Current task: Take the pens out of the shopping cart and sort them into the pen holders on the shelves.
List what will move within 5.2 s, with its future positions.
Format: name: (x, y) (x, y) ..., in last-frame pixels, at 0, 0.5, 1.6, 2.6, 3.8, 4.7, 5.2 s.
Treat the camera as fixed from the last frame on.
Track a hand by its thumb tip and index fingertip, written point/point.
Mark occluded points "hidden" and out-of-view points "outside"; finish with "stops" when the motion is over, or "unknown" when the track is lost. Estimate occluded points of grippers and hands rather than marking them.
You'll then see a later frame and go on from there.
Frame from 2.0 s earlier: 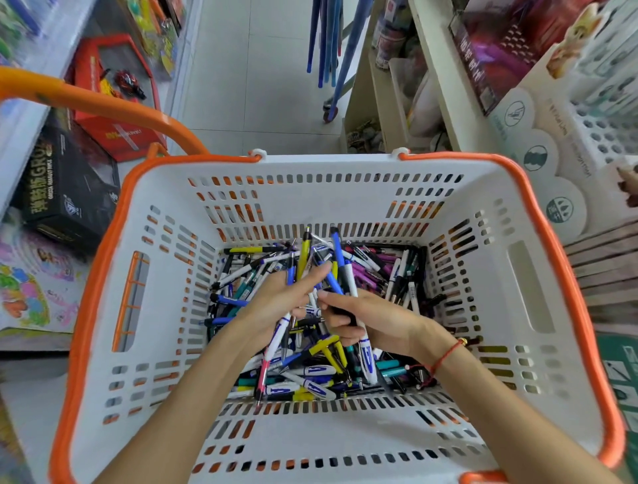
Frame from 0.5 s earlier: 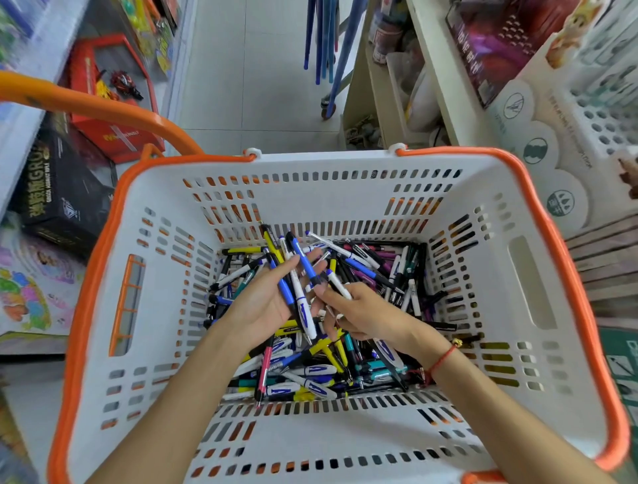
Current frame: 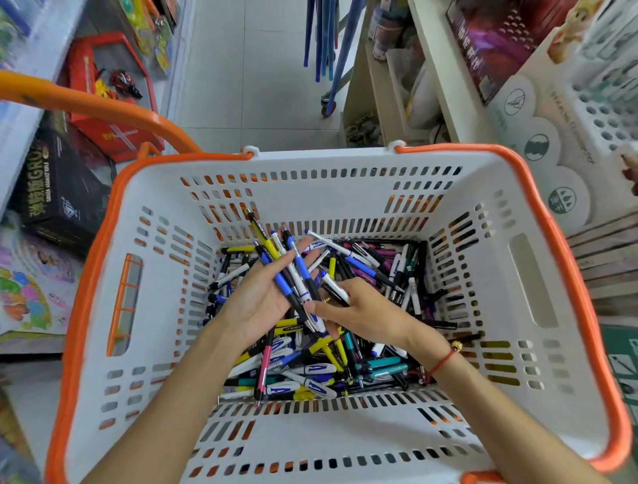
white pen with blue trim: (344, 297) (359, 302) (369, 299) (337, 316) outside outside outside
blue and black pen: (302, 267) (312, 255) (317, 305) hidden outside outside outside
yellow and black pen: (269, 247) (291, 259) (319, 282) (329, 273) outside outside outside
slim black pen: hidden hidden (355, 323) (321, 329) outside outside outside
white pen with blue trim: (298, 284) (309, 267) (304, 328) (304, 339) outside outside outside
blue and black pen: (282, 284) (282, 297) (291, 336) (291, 345) (633, 289) outside outside
left hand: (296, 251)/(308, 237) (308, 296)/(322, 267) (333, 293)/(324, 297) (343, 288)/(330, 292) outside outside outside
right hand: (305, 302)/(327, 329) (318, 287)/(325, 309) (347, 251)/(347, 286) (333, 263)/(325, 262) outside unknown

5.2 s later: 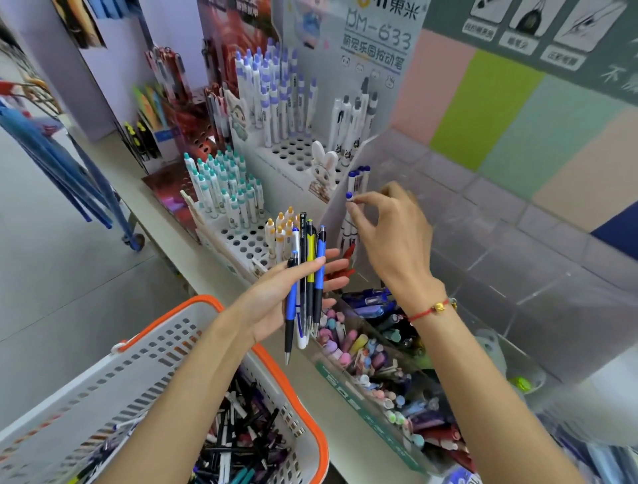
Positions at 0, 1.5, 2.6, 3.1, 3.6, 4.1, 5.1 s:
white pen with blue trim: (349, 220) (362, 224) stops
blue and black pen: (320, 274) (472, 283) (461, 301) stops
yellow and black pen: (310, 264) (390, 277) (530, 290) (521, 304) (518, 319) (515, 334) (515, 334)
slim black pen: (303, 264) (388, 268) (425, 284) (438, 279) (435, 292) (456, 201) (391, 228)
white pen with blue trim: (300, 294) (372, 306) (401, 311) (411, 311) (400, 325) (336, 291) (365, 250)
blue and black pen: (290, 304) (362, 327) (385, 334) (398, 337) (383, 347) (325, 312) (342, 293)
left hand: (326, 259)/(341, 250) (399, 277)/(404, 287) (443, 279)/(462, 279) (436, 277)/(453, 284) (443, 285)/(461, 286) (354, 251)/(371, 253) (359, 245)/(380, 231)
right hand: (351, 199)/(357, 191) (466, 265)/(476, 260) (571, 255)/(557, 246) (519, 304)/(544, 300) (470, 255)/(457, 254) (479, 192)/(478, 186) (375, 216)/(375, 214)

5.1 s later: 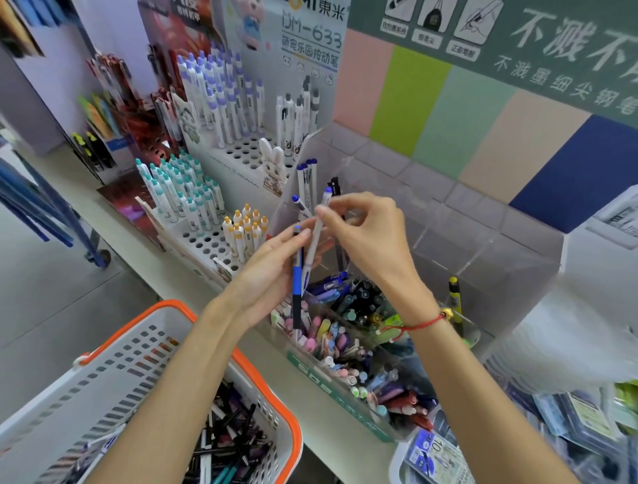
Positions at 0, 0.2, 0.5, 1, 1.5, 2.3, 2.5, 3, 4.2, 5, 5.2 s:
white pen with blue trim: (316, 237) (348, 170) (304, 201) (309, 213) (309, 213) (309, 213) hidden hidden hidden hidden hidden
blue and black pen: (297, 279) (270, 267) (269, 269) (320, 242) (455, 224) (420, 264) (420, 264) hidden hidden hidden hidden
white pen with blue trim: hidden hidden hidden hidden hidden hidden hidden outside outside (146, 430) (126, 444)
teal and black pen: hidden hidden hidden hidden hidden hidden hidden hidden hidden (175, 457) (164, 474)
teal and black pen: hidden hidden hidden hidden hidden hidden hidden hidden hidden (159, 436) (145, 454)
slim black pen: hidden hidden hidden hidden hidden hidden hidden hidden hidden (133, 472) outside
left hand: (309, 233)/(328, 218) (274, 222)/(288, 208) (258, 223)/(287, 218) (295, 213)/(307, 210) (364, 262)/(371, 247) (286, 287)/(299, 273) (192, 359)/(206, 346) outside/(129, 478) outside outside/(108, 477) outside
right hand: (319, 204)/(320, 202) (369, 153)/(366, 146) (305, 177)/(307, 167) (321, 222)/(317, 229) (446, 224)/(459, 210) (329, 284)/(326, 277) (213, 363)/(215, 361) (180, 478)/(187, 448) outside/(176, 479) (148, 455)/(152, 456) (132, 475)/outside

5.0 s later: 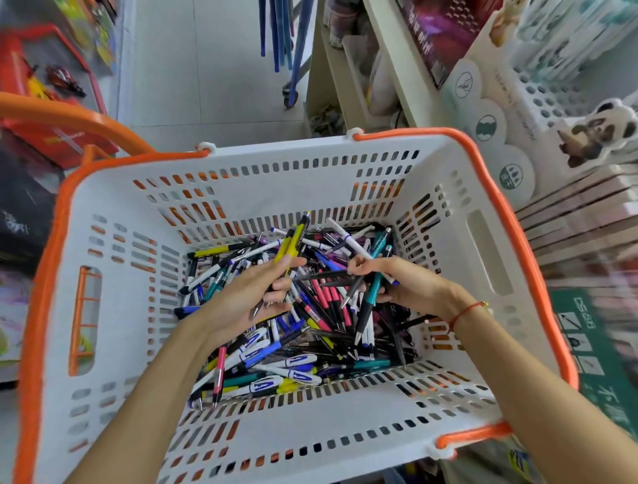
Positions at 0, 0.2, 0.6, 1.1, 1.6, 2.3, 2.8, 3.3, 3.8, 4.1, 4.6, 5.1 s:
white pen with blue trim: (359, 250) (346, 246) (369, 234) (394, 218) (407, 252) (396, 246) (382, 242) (391, 221) (397, 221) (400, 229) (372, 239) (394, 211)
teal and black pen: (372, 294) (366, 301) (364, 290) (374, 263) (364, 259) (353, 255) (341, 253) (371, 259) (376, 264) (382, 273) (360, 301) (348, 276)
teal and black pen: (367, 264) (358, 270) (369, 254) (389, 262) (407, 270) (406, 268) (393, 263) (386, 258) (378, 252) (372, 248) (343, 276) (350, 253)
slim black pen: (329, 276) (324, 282) (323, 250) (317, 256) (330, 288) (324, 289) (322, 293) (273, 226) (256, 242) (217, 182) (250, 220) (275, 250)
slim black pen: hidden hidden hidden (344, 199) (366, 232) (356, 233) (338, 228) (331, 233) (321, 224) (312, 247) (294, 302) (308, 285)
slim black pen: hidden hidden hidden (338, 225) (359, 239) (350, 238) (323, 235) (331, 244) (315, 246) (318, 269) (310, 313) (303, 301)
yellow and black pen: (293, 247) (282, 264) (258, 235) (234, 231) (285, 321) (270, 257) (299, 276) (258, 228) (239, 238) (204, 191) (306, 267) (297, 271)
yellow and black pen: (280, 257) (272, 267) (252, 240) (225, 236) (273, 321) (262, 260) (290, 273) (251, 236) (227, 238) (191, 194) (294, 264) (288, 267)
left hand: (292, 258)/(310, 263) (288, 264)/(305, 270) (281, 238)/(276, 254) (263, 237)/(256, 262) (298, 296)/(314, 299) (285, 263)/(286, 282) (324, 287)/(337, 298) (289, 248)/(285, 254) (255, 217)/(287, 232) (245, 184)/(245, 221) (327, 277)/(331, 301) (316, 287)/(289, 312)
right hand: (348, 273)/(351, 276) (338, 278)/(335, 288) (353, 254)/(337, 252) (373, 214)/(360, 211) (371, 240)/(368, 239) (364, 239)/(361, 235) (351, 238)/(345, 237) (364, 236)/(360, 238) (364, 233)/(360, 235) (357, 251)/(354, 250) (326, 269)/(329, 282) (339, 240)/(322, 266)

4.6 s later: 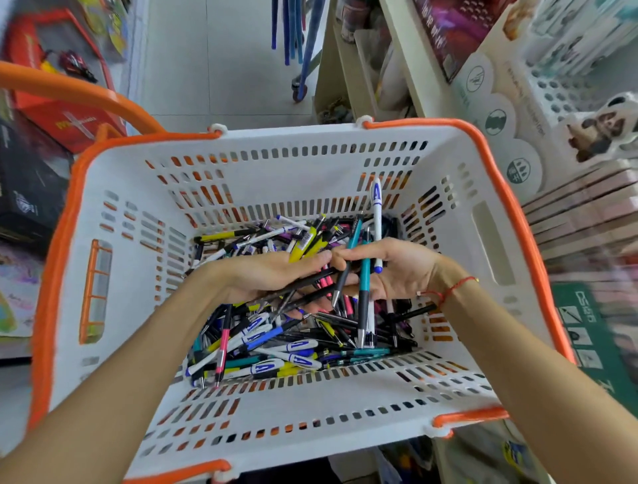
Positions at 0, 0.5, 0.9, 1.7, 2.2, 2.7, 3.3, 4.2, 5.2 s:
white pen with blue trim: (378, 225) (401, 198) (393, 216) (394, 194) (362, 225) (449, 263) outside outside outside
teal and black pen: (364, 284) (353, 262) (351, 267) (295, 267) (307, 240) (491, 209) outside outside hidden
teal and black pen: (348, 259) (356, 238) (352, 246) (289, 251) (308, 217) (546, 167) outside outside outside
slim black pen: (258, 203) (282, 234) (297, 255) (281, 257) (298, 221) (487, 167) outside outside outside
slim black pen: (299, 284) (313, 268) (292, 255) (277, 251) hidden hidden hidden outside outside
slim black pen: (314, 295) (308, 283) (288, 260) (275, 246) hidden hidden hidden outside outside
yellow and black pen: (312, 251) (303, 253) (286, 235) (276, 236) (299, 201) (467, 182) outside outside outside
yellow and black pen: (300, 248) (294, 250) (278, 240) (266, 241) (286, 202) (453, 172) outside outside outside
left hand: (332, 261)/(335, 286) (321, 270)/(294, 294) (307, 246)/(316, 264) (302, 253)/(317, 262) (321, 226)/(332, 230) (499, 227)/(496, 209) outside outside outside
right hand: (331, 253)/(334, 265) (345, 225)/(328, 250) (341, 235)/(318, 248) (357, 230)/(351, 250) (389, 219)/(410, 251) (495, 216)/(513, 258) outside outside unknown

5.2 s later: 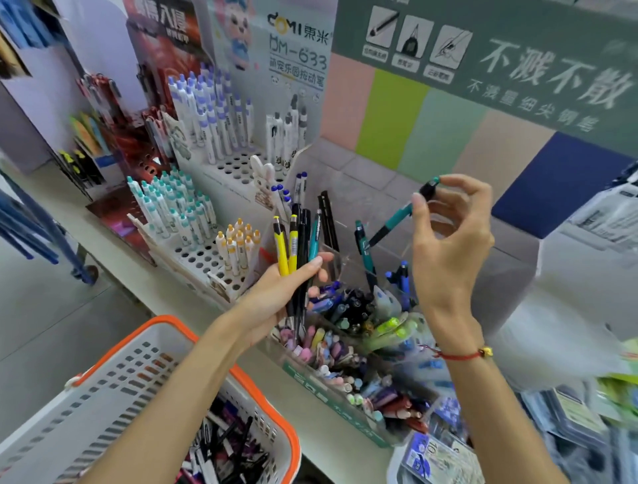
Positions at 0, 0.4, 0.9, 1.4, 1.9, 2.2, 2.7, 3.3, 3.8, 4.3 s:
teal and black pen: (401, 215) (363, 255) stops
teal and black pen: (313, 250) (323, 247) (411, 211) (367, 256) stops
slim black pen: (303, 254) (309, 254) (311, 252) (315, 257) (361, 198) (331, 225) (325, 221) stops
slim black pen: (300, 254) (302, 253) (305, 250) (307, 247) (285, 253) (287, 256) (308, 246) (332, 228) (330, 221) (330, 221)
slim black pen: (297, 250) (299, 250) (300, 251) (302, 253) (280, 253) (280, 256) (289, 242) (279, 255) (345, 213) (333, 219)
yellow and black pen: (293, 251) (295, 256) (302, 248) (299, 239) (276, 238) (277, 239) (286, 228) (275, 235) (280, 224) (284, 229)
yellow and black pen: (282, 254) (283, 257) (289, 255) (292, 245) (269, 243) (272, 242) (282, 233) (267, 231) (269, 233) (272, 235)
left hand: (323, 259)/(336, 256) (320, 252)/(337, 257) (322, 255)/(337, 260) (320, 252)/(330, 257) (291, 241)/(307, 247) (293, 238)/(303, 244) (302, 233)/(318, 234) (284, 239)/(289, 252) (289, 228)/(307, 229) (289, 236)/(304, 236)
right hand: (415, 193)/(438, 181) (361, 230)/(366, 219) (432, 187)/(436, 168) (355, 210)/(360, 205) (380, 173)/(387, 158) (330, 206)/(333, 191) (327, 204)/(339, 189) (328, 215)/(331, 199) (361, 186)/(383, 161) (330, 209)/(339, 196)

